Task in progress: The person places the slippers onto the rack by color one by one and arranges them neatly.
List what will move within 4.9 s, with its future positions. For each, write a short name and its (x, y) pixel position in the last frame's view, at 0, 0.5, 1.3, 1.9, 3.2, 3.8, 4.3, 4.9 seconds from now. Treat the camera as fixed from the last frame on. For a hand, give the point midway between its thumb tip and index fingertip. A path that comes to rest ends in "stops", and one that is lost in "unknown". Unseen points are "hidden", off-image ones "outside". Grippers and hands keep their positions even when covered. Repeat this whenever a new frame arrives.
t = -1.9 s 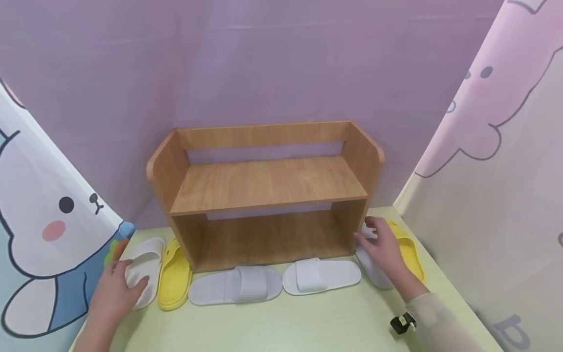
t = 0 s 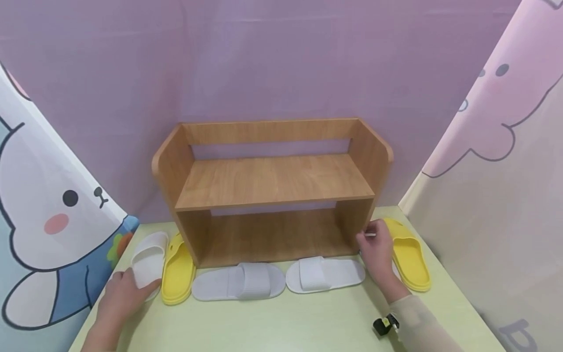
white slide slipper: (149, 265) (149, 264) (143, 253) (140, 235) (126, 204) (121, 191) (122, 183) (129, 177)
left hand: (144, 278) (146, 279) (137, 270) (130, 253) (117, 226) (110, 217) (109, 208) (117, 203)

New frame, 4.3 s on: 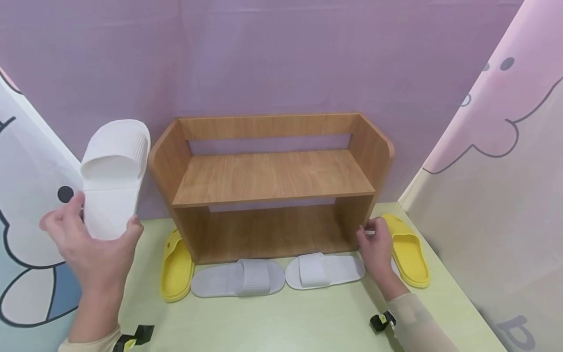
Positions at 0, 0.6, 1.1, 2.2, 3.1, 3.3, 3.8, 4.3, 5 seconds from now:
white slide slipper: (114, 180) (121, 173) (166, 168) (209, 170) (210, 177) stops
left hand: (105, 205) (113, 200) (153, 193) (197, 187) (201, 191) (203, 188) (205, 191) (206, 191) (199, 192)

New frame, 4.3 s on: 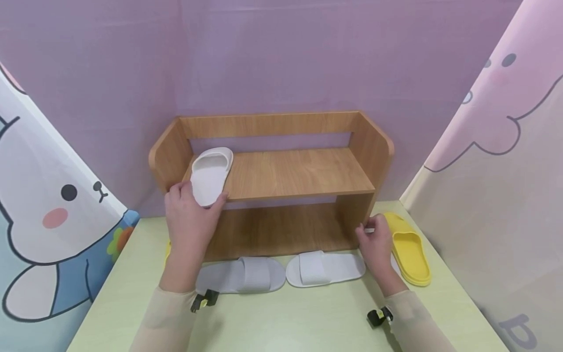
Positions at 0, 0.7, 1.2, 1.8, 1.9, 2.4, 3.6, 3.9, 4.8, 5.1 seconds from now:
left hand: (206, 189) (199, 190) (178, 204) (174, 217) (176, 219) (180, 226) (188, 230) (188, 232) stops
right hand: (362, 226) (362, 225) (362, 225) (362, 225) (362, 225) (362, 225) (362, 225) (362, 225) (349, 244) (339, 259)

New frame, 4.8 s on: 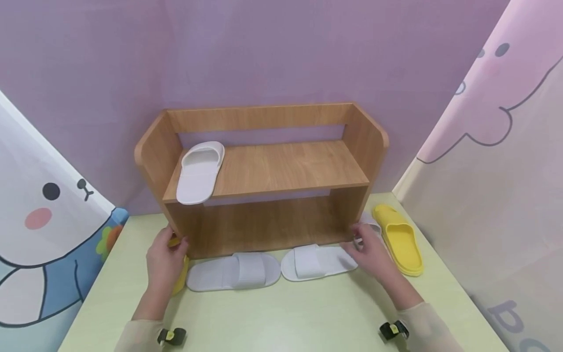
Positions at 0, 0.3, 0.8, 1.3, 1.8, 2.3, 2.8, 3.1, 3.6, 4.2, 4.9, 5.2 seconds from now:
white slide slipper: (319, 262) (319, 262) (319, 262) (319, 262) (320, 261) (321, 261) (323, 260) (319, 255) (311, 245) (301, 232) (287, 217) (281, 204)
right hand: (344, 238) (334, 253) (334, 261) (332, 262) (335, 261) (338, 260) (340, 258) (339, 255) (330, 248) (322, 236) (312, 224) (306, 212)

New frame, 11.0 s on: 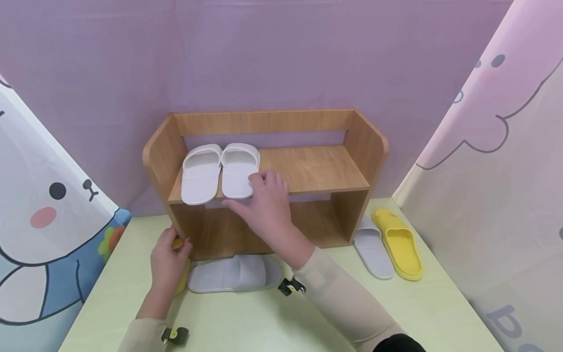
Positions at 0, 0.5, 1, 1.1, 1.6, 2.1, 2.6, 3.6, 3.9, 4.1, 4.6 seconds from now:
right hand: (235, 194) (247, 195) (265, 205) (270, 209) (295, 225) (324, 234) (356, 237) (406, 246) (411, 248) (413, 250) (406, 252)

